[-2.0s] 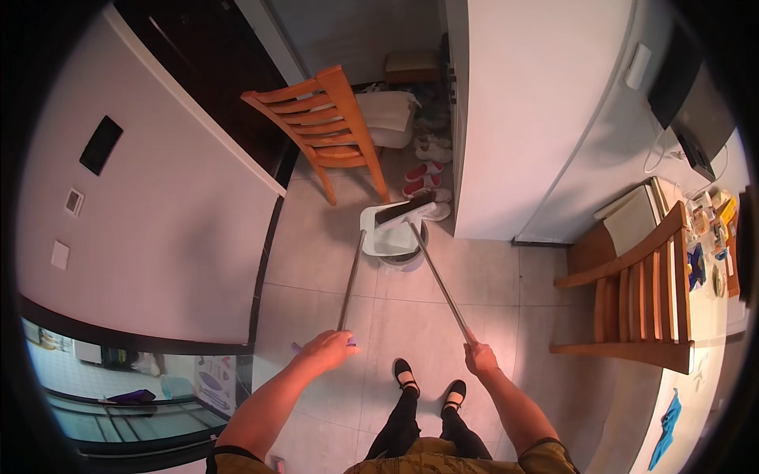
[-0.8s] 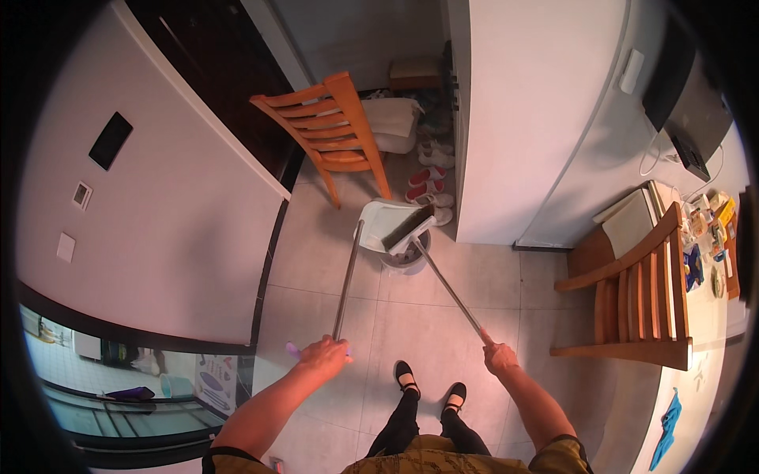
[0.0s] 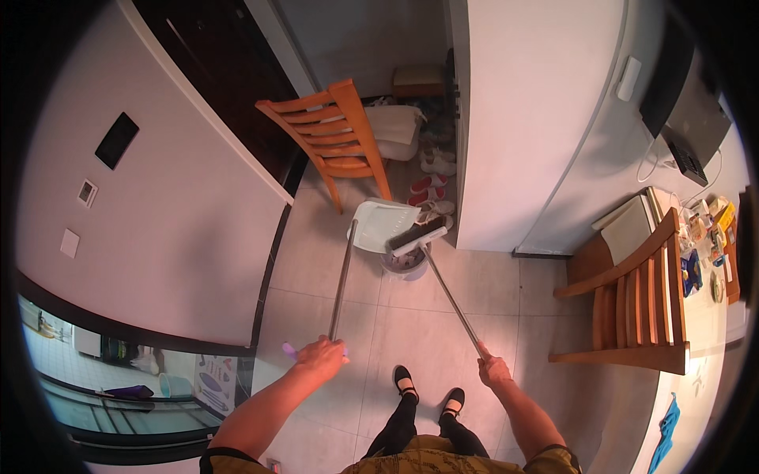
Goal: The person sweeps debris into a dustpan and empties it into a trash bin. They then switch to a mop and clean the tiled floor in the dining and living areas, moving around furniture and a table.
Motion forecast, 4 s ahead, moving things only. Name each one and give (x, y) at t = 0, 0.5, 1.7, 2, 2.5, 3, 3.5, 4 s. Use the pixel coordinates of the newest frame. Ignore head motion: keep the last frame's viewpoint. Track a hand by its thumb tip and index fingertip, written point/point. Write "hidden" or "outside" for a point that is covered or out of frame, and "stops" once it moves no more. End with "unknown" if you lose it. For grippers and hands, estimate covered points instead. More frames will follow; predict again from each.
pale green long-handled dustpan: (379, 225) (375, 228) (373, 223) (372, 221) (370, 226) (352, 238) (346, 304) (362, 344)
broom with brown bristles and metal handle: (417, 237) (415, 239) (427, 242) (416, 221) (425, 251) (433, 255) (430, 264) (424, 279)
left hand: (346, 360)/(335, 352) (344, 359)/(334, 353) (335, 358)/(325, 350) (336, 358)/(326, 348) (333, 360)/(321, 353) (320, 365)/(306, 363) (312, 375)/(308, 384) (325, 374)/(328, 385)
right hand: (480, 361)/(481, 342) (477, 366)/(479, 346) (489, 360)/(491, 342) (481, 345)/(483, 329) (490, 366)/(492, 347) (496, 365)/(498, 345) (495, 392)/(498, 378) (502, 425)/(510, 405)

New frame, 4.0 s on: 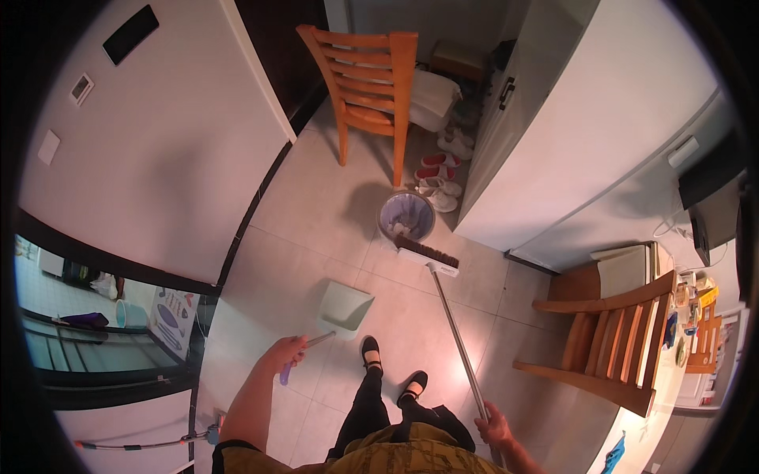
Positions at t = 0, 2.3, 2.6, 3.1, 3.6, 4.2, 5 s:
pale green long-handled dustpan: (344, 309) (398, 213) stops
broom with brown bristles and metal handle: (428, 257) (432, 263) (439, 268) (459, 297) (455, 295) (458, 299) (451, 292)
round trash bin with purple liner: (406, 219) (406, 219) (406, 219) (406, 219) (404, 223) (428, 221) (428, 221)
left hand: (305, 337)/(305, 350) (401, 224)/(401, 227) (411, 232)/(408, 238) (398, 242)/(403, 230) (377, 236)/(368, 220) (440, 256)/(439, 255) (446, 250)/(446, 254)
right hand: (476, 422)/(485, 404) (493, 361)/(501, 366) (489, 361)/(496, 367) (486, 395)/(492, 401) (479, 390)/(485, 396) (483, 398)/(488, 403) (490, 388)/(495, 389)

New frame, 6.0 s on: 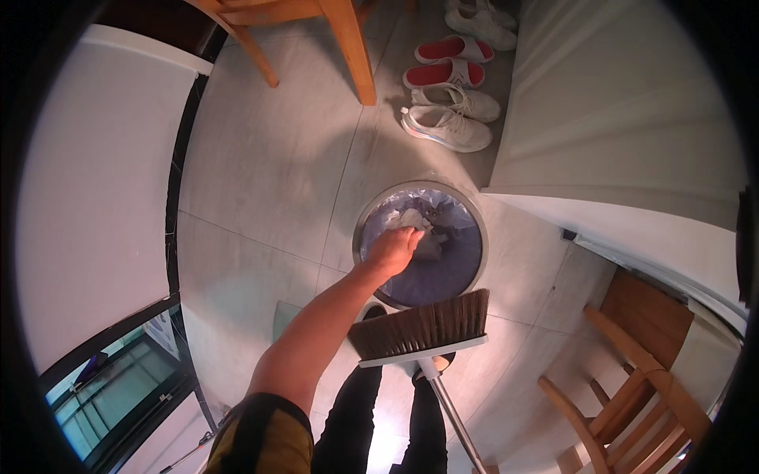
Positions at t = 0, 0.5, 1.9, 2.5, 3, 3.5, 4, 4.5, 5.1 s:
broom with brown bristles and metal handle: (421, 332) (409, 334) (488, 300) (462, 310) (485, 287) (483, 258) (469, 272) (321, 169) (246, 249)
left hand: (426, 237)/(419, 241) (449, 245)/(439, 248) (435, 272)/(437, 271) (411, 239)/(408, 238) (433, 279)/(437, 265) (404, 262)/(406, 234) (339, 341)/(338, 320) (244, 433)/(236, 418) outside
right hand: outside outside outside outside outside outside outside outside (424, 447)/(430, 427)

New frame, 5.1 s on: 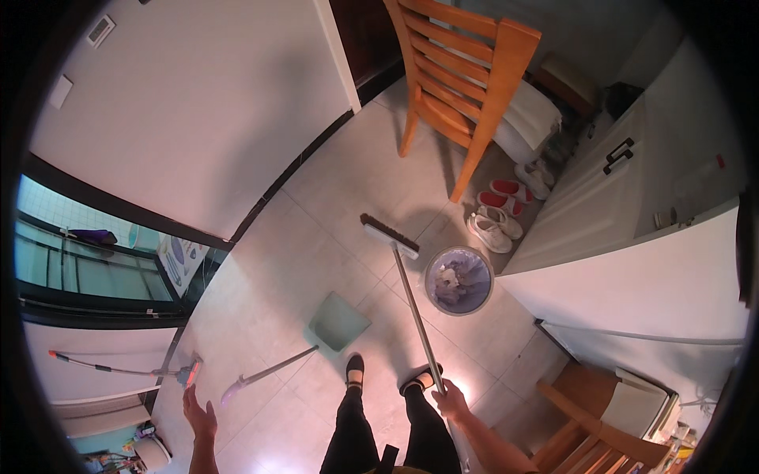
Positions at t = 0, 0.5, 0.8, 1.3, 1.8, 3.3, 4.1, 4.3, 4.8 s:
pale green long-handled dustpan: (336, 325) (336, 325) (336, 325) (334, 324) (337, 321) (406, 341) (414, 345) stops
broom with brown bristles and metal handle: (390, 236) (423, 232) (431, 215) (401, 255) (361, 324) (488, 368) (526, 393) (539, 424) (536, 421)
left hand: (209, 406)/(192, 386) (219, 389)/(202, 368) (240, 386)/(234, 371) (252, 393)/(253, 386) (257, 378)/(259, 374) (351, 400)/(345, 398) (355, 394)/(349, 390) stops
right hand: (433, 393)/(439, 382) (443, 368)/(450, 366) (437, 314)/(443, 309) (400, 373)/(409, 357) (382, 454)/(391, 443) outside/(444, 468) outside/(454, 473) outside (465, 463)/(472, 461)

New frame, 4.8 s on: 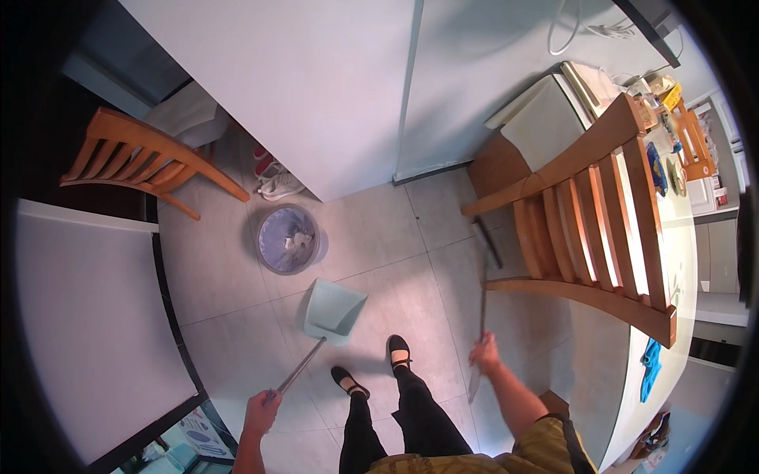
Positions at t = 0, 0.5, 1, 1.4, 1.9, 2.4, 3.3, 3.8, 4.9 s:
pale green long-handled dustpan: (333, 312) (326, 318) (316, 340) (320, 345) (345, 358) (380, 370) (357, 391) (295, 422) (277, 428)
broom with brown bristles and metal handle: (485, 244) (410, 254) (344, 322) (409, 310) (392, 359) (505, 345) (387, 358) (323, 335) (293, 373)
left hand: (278, 397)/(279, 402) (278, 401)/(278, 401) (280, 415)/(277, 413) (279, 420)/(275, 417) (306, 432)/(299, 428) (333, 444)/(326, 444) (327, 467)/(322, 463) outside outside
right hand: (475, 342)/(481, 332) (452, 384)/(458, 367) (400, 424)/(402, 410) (440, 420)/(447, 406) (410, 451)/(416, 438) (494, 431)/(499, 420) (440, 452)/(442, 437) (363, 409)/(366, 396) (388, 451)/(383, 436)

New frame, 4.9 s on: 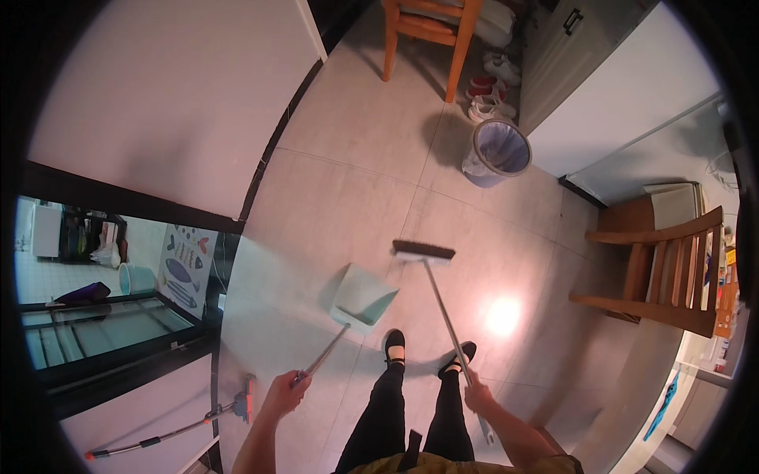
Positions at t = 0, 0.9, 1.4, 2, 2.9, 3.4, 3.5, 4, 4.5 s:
pale green long-handled dustpan: (362, 299) (378, 303) (418, 321) (478, 372) (444, 409) (278, 361) (256, 356) (211, 341) (188, 354)
broom with brown bristles and metal handle: (423, 252) (416, 288) (461, 331) (501, 400) outside (281, 384) (268, 374) (220, 358) (202, 368)
left hand: (309, 381)/(308, 385) (310, 369)/(306, 373) (342, 365)/(334, 367) (437, 397)/(441, 388) (445, 447)/(448, 440) (318, 397)/(316, 388) (297, 394)/(294, 383) (243, 370)/(235, 360) (237, 438)/(237, 434)
right hand: (467, 386)/(472, 367) (446, 423)/(449, 408) (430, 413)/(437, 402) (459, 421)/(453, 417) outside (330, 404)/(328, 406) (311, 392)/(314, 396) (234, 357)/(237, 366) (190, 345)/(199, 350)

